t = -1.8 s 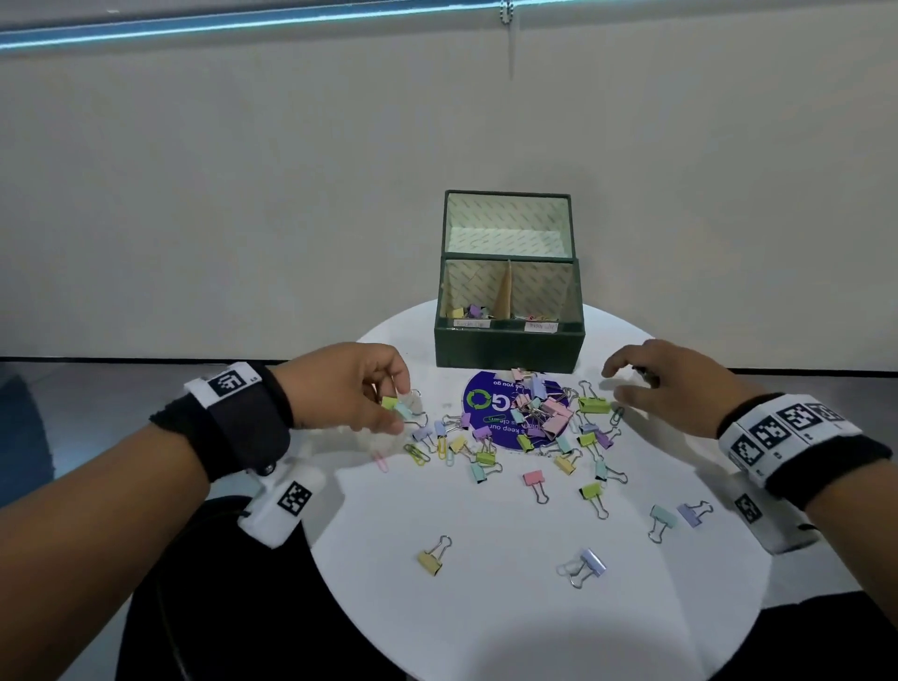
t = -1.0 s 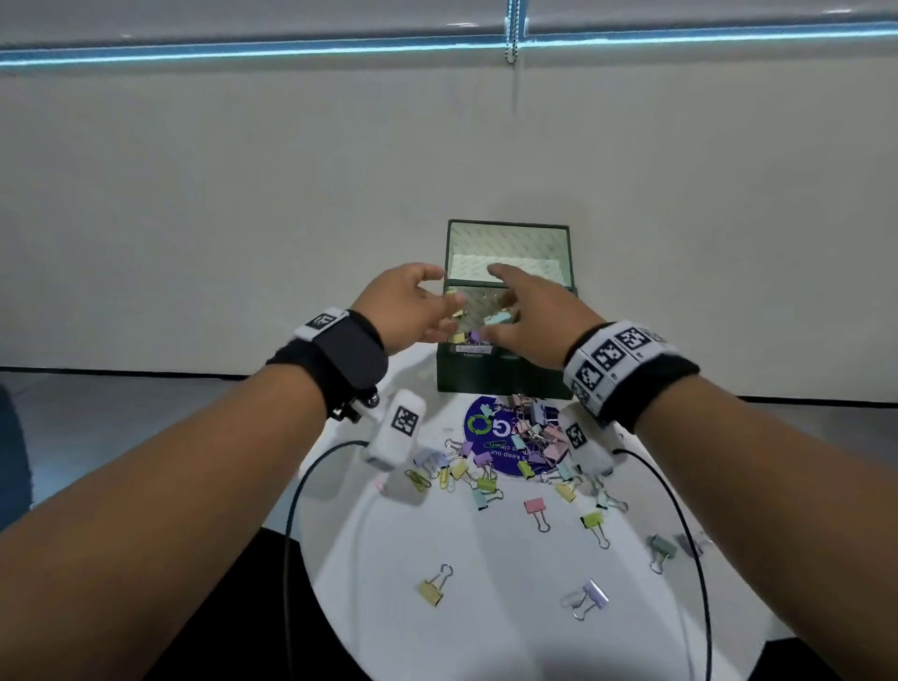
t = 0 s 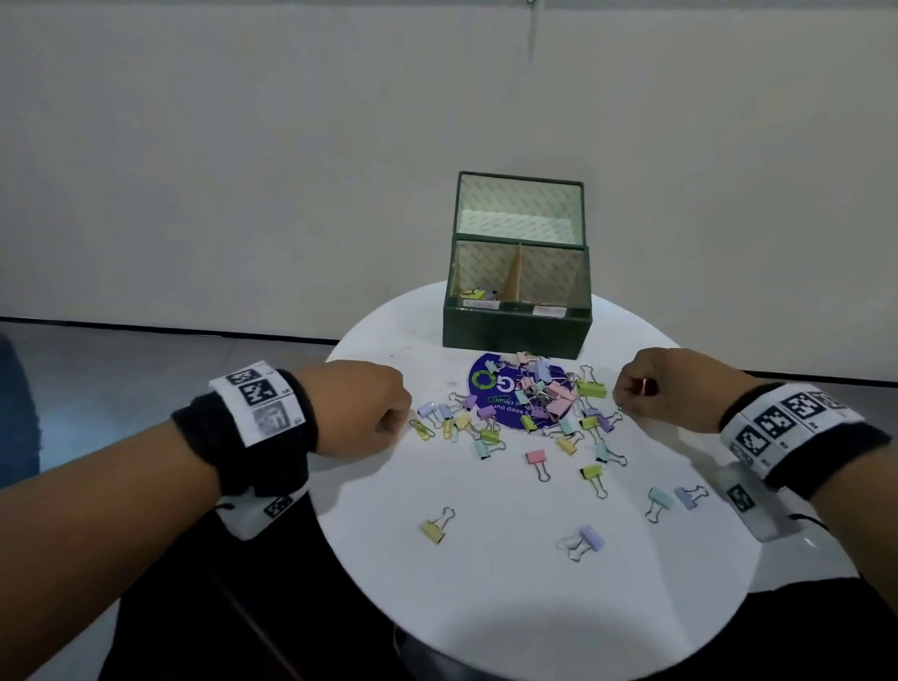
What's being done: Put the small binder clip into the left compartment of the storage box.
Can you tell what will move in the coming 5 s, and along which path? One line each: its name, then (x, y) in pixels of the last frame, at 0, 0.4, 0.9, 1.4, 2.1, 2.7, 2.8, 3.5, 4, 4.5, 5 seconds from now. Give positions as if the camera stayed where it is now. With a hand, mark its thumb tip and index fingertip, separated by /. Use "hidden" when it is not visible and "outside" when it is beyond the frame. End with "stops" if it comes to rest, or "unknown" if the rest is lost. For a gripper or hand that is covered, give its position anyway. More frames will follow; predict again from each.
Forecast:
left hand: (390, 427)/(381, 432) (397, 387)/(397, 404) (418, 399)/(408, 404) (410, 356)/(408, 371) (512, 273)/(519, 281) (430, 405)/(444, 409) (409, 436)/(432, 432) (443, 426)/(461, 420) (428, 396)/(426, 394) (440, 350)/(468, 344) (519, 270)/(529, 264)
right hand: (624, 404)/(624, 409) (525, 397)/(526, 416) (454, 416)/(440, 415) (478, 449)/(473, 438) (592, 282)/(574, 274) (593, 427)/(586, 433) (590, 440)/(584, 444) (501, 424)/(495, 426) (456, 431)/(459, 431) (518, 333)/(522, 337) (617, 319)/(610, 328)

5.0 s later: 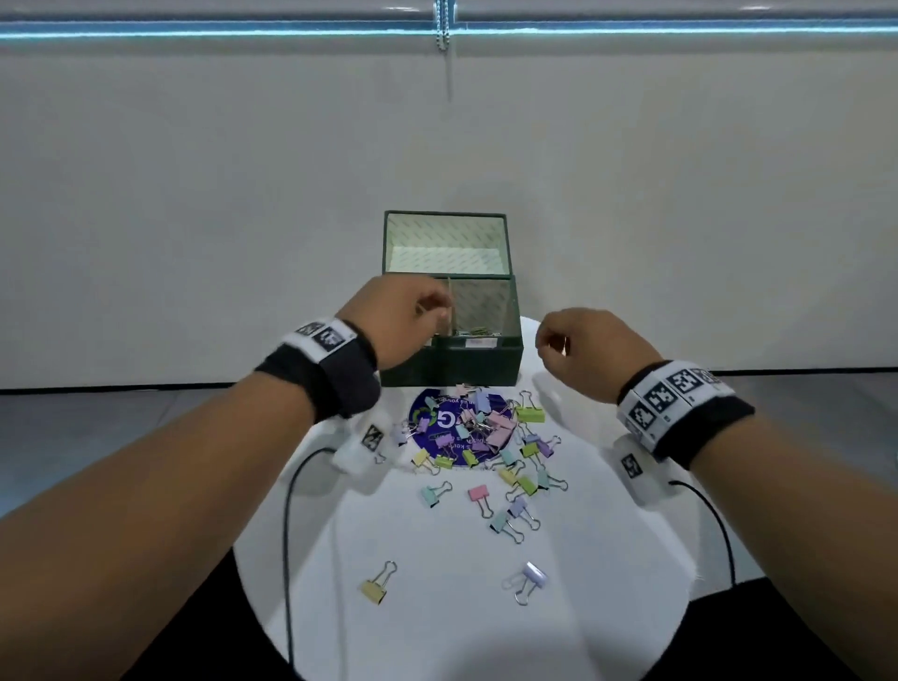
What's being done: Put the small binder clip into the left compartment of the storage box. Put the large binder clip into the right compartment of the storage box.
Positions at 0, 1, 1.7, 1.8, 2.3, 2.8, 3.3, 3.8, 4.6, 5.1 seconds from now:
large lime binder clip: (530, 414) (530, 414) (530, 414) (530, 414) (532, 415) (545, 385) hidden hidden (422, 331) (422, 331)
left hand: (445, 307)/(456, 300) (377, 408)/(403, 422) (411, 418)/(397, 413) (412, 397)/(399, 394) (407, 317)/(418, 289) (437, 438)/(431, 428) (409, 411)/(424, 412) (431, 466)/(430, 439) (415, 392)/(403, 388) (434, 313)/(427, 302)
right hand: (546, 346)/(540, 354) (474, 413)/(461, 396) (463, 304)/(457, 293) (499, 340)/(498, 343) (553, 428)/(510, 414) (534, 396)/(532, 394) (466, 409)/(446, 398) (453, 390)/(461, 387) (525, 333)/(525, 339) (530, 403)/(516, 407)

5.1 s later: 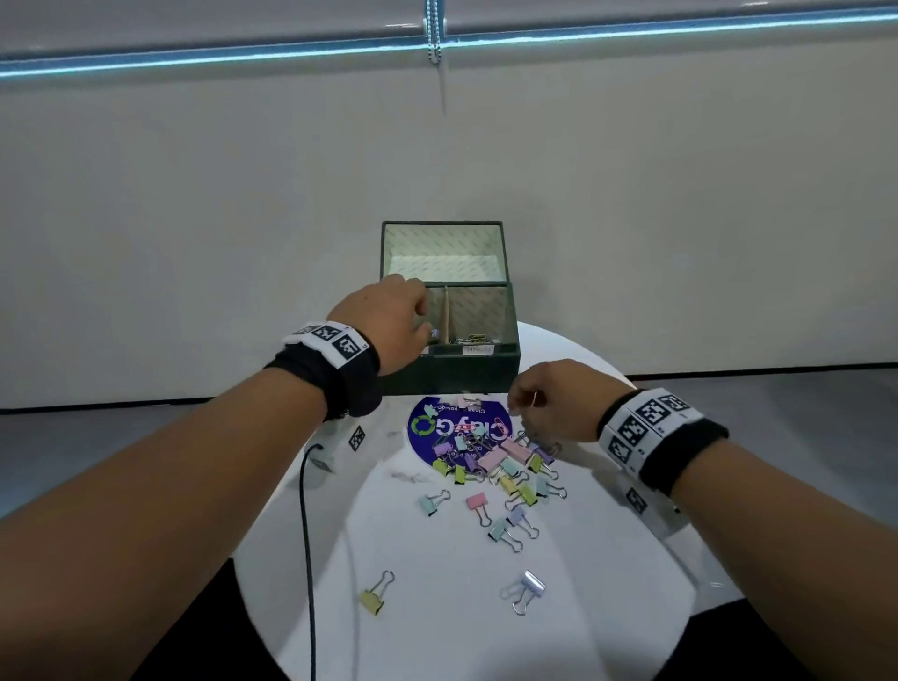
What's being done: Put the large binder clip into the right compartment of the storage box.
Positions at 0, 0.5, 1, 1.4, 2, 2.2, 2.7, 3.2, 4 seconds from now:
left hand: (429, 322)/(421, 311) (433, 340)/(439, 307) (436, 423)/(446, 404) (427, 413)/(442, 421) (447, 445)/(463, 423) (442, 447)/(437, 435) (431, 420)/(439, 441) (439, 454)/(445, 441) (400, 330)/(410, 290)
right hand: (527, 408)/(513, 413) (495, 415)/(475, 387) (497, 423)/(492, 414) (510, 404)/(515, 401) (477, 431)/(468, 430) (481, 427)/(485, 431) (495, 399)/(499, 406) (496, 393)/(497, 400) (464, 319)/(428, 298)

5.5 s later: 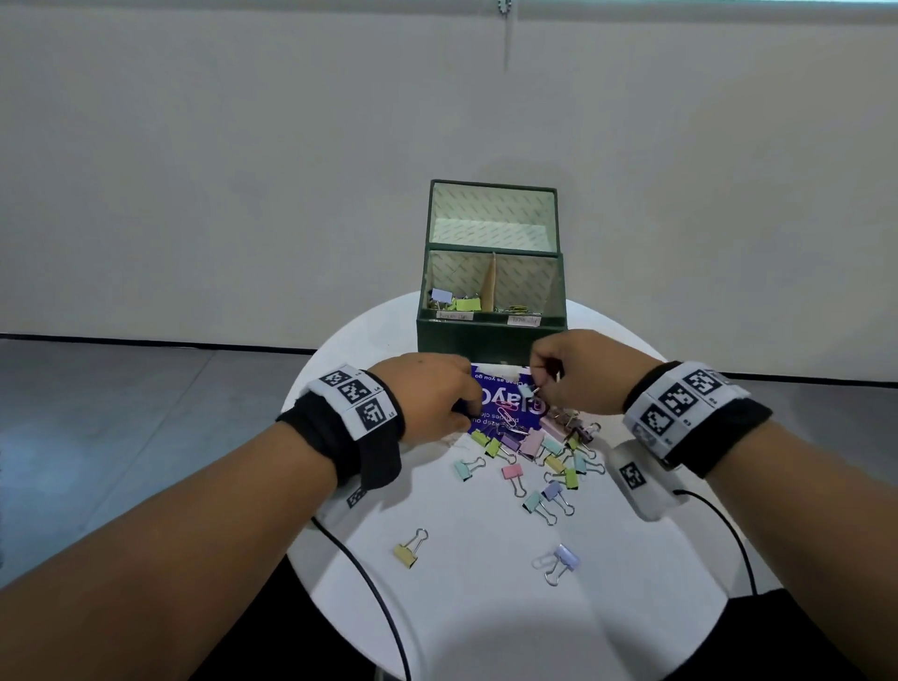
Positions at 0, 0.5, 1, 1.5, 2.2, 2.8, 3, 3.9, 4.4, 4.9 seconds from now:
left hand: (474, 420)/(480, 415) (459, 397)/(461, 400) (450, 444)/(458, 440) (446, 428)/(459, 428) (446, 420)/(460, 382) (493, 389)/(510, 364) (527, 302)/(542, 310) (469, 421)/(476, 422) (465, 426)/(458, 409) (452, 281)/(450, 269)
right hand: (550, 389)/(544, 390) (510, 408)/(534, 395) (503, 415)/(486, 406) (508, 416)/(497, 410) (534, 292)/(520, 287) (571, 385)/(549, 378) (562, 390)/(544, 374) (527, 418)/(530, 416) (492, 440)/(506, 428) (465, 269)/(475, 259)

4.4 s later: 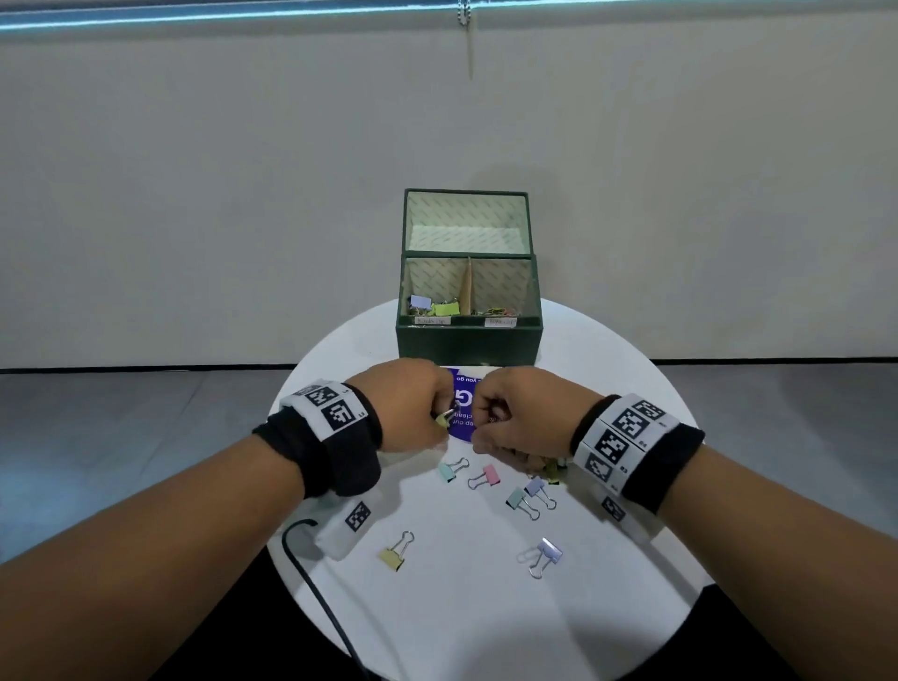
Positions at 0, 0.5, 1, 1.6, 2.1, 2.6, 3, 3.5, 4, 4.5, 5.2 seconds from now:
yellow binder clip: (393, 557) (393, 557) (393, 557) (393, 557) (393, 557) (411, 516) hidden hidden hidden hidden hidden
periwinkle binder clip: (549, 552) (549, 552) (549, 552) (549, 552) (549, 552) (526, 489) hidden hidden hidden hidden hidden
pink binder clip: (490, 476) (490, 476) (490, 476) (497, 454) hidden hidden hidden hidden hidden hidden hidden
mint binder clip: (448, 472) (448, 472) (448, 472) (436, 449) hidden hidden hidden hidden hidden hidden hidden
large pink binder clip: (538, 430) (538, 430) (538, 430) (538, 430) (538, 430) (538, 430) (538, 430) (538, 430) (538, 430) (552, 402) hidden
left hand: (446, 428)/(437, 413) (425, 289)/(422, 277) (419, 434)/(428, 418) (440, 461)/(440, 450) (397, 515)/(428, 523) (418, 525)/(430, 520) (426, 280)/(426, 279) (465, 445)/(486, 420) (499, 442)/(481, 435) (483, 394)/(480, 392) (456, 364)/(462, 352)
right hand: (471, 441)/(484, 428) (436, 276)/(445, 266) (489, 406)/(475, 394) (498, 467)/(495, 457) (547, 522)/(540, 502) (533, 484)/(539, 473) (461, 282)/(465, 277) (545, 405)/(532, 410) (573, 413)/(535, 411) (566, 390)/(569, 387) (527, 341)/(527, 338)

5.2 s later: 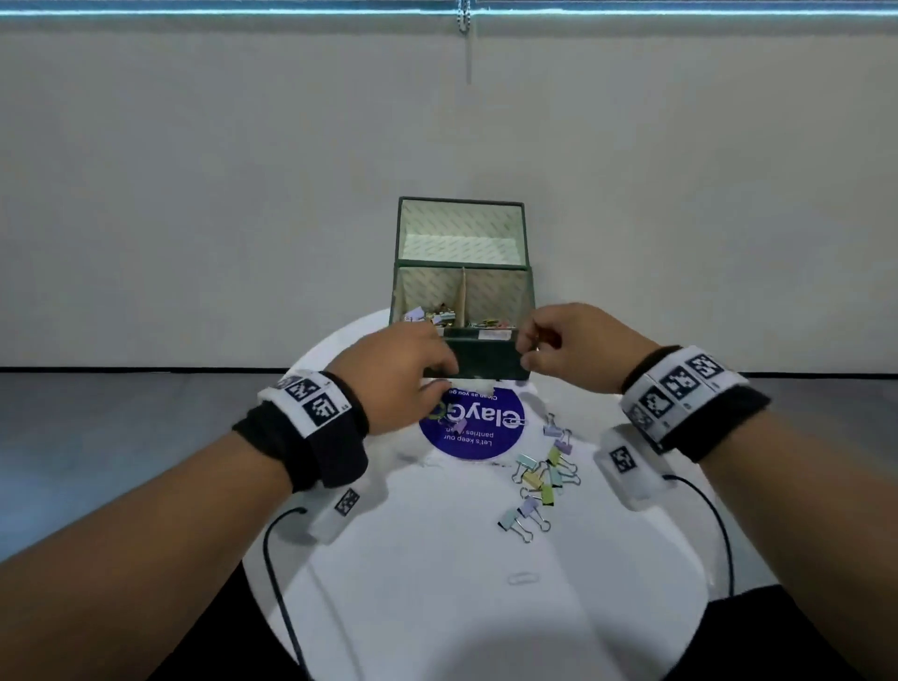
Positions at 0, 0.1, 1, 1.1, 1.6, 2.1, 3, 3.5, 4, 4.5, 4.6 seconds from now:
pale yellow binder clip: (532, 480) (532, 480) (532, 480) (532, 480) (532, 480) (532, 480) (532, 480) (532, 480) (508, 464) hidden hidden
mint binder clip: (528, 462) (528, 462) (528, 462) (528, 462) (528, 462) (488, 499) hidden hidden hidden hidden hidden
mint binder clip: (556, 477) (556, 477) (556, 477) (556, 477) (556, 477) (556, 477) (556, 477) (556, 458) (557, 459) hidden hidden
left hand: (449, 379)/(456, 367) (463, 415)/(467, 390) (516, 456)/(545, 455) (526, 468)/(544, 460) (477, 455)/(489, 449) (496, 513)/(492, 494) (432, 311)/(454, 275) (525, 470)/(554, 470) (496, 463)/(486, 465) (515, 521)/(524, 518) (520, 550)/(524, 525)
right hand: (522, 356)/(523, 354) (557, 392)/(551, 391) (575, 397)/(560, 411) (556, 427)/(550, 433) (562, 434)/(567, 425) (478, 310)/(483, 302) (570, 464)/(548, 443) (558, 438)/(569, 438) (567, 435)/(566, 445) (551, 503)/(549, 481) (553, 488)/(551, 475)

